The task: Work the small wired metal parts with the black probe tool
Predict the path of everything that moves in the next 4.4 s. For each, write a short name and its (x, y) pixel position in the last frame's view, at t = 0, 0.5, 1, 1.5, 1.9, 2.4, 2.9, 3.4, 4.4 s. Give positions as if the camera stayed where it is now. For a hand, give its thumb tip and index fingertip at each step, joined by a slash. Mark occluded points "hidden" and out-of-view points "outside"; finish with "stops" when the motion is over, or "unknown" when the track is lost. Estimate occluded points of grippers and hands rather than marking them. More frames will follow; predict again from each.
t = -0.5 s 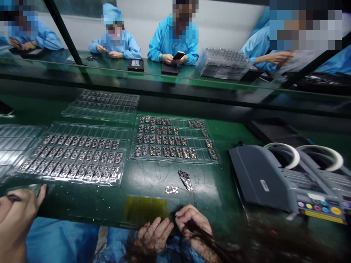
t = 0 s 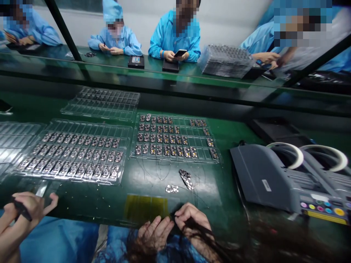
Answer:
black tweezer-like probe tool: hidden (195, 224) (196, 224) (206, 214) (198, 187) (196, 186) stops

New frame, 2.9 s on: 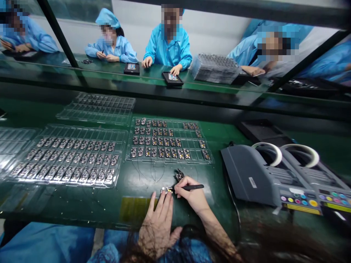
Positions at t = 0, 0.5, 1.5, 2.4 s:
right hand: (171, 186)/(178, 189) (172, 187)/(179, 190) (172, 187)/(179, 191) (176, 197)/(164, 189)

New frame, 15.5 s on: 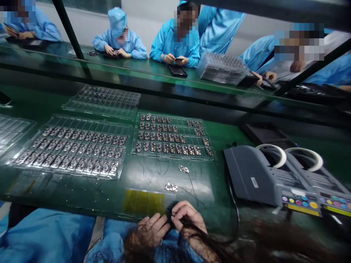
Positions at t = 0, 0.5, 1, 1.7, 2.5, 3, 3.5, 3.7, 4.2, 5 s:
black tweezer-like probe tool: (188, 223) (188, 224) (190, 223) (202, 205) (197, 193) (196, 193) stops
right hand: (171, 216)/(173, 220) (172, 217)/(177, 225) (173, 217)/(177, 224) (182, 198)/(190, 206) (181, 186)/(187, 193) stops

